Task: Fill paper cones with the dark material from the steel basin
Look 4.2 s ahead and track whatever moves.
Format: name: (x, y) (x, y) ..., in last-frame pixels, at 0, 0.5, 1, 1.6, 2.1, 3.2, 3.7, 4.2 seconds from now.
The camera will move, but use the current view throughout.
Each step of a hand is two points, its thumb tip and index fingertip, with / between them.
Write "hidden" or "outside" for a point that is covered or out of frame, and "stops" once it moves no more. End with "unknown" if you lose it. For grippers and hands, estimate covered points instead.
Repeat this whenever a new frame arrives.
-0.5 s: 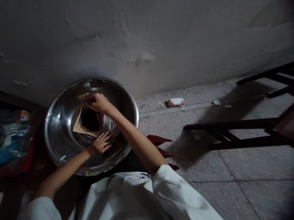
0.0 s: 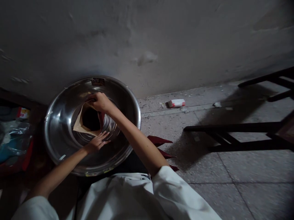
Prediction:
left hand: (105, 143)/(112, 141) (107, 139)/(112, 139) (100, 140)/(109, 144) (88, 117)/(87, 120) (84, 112)/(87, 112) (102, 142)/(111, 140) (103, 149)/(113, 144) (103, 145)/(108, 146)

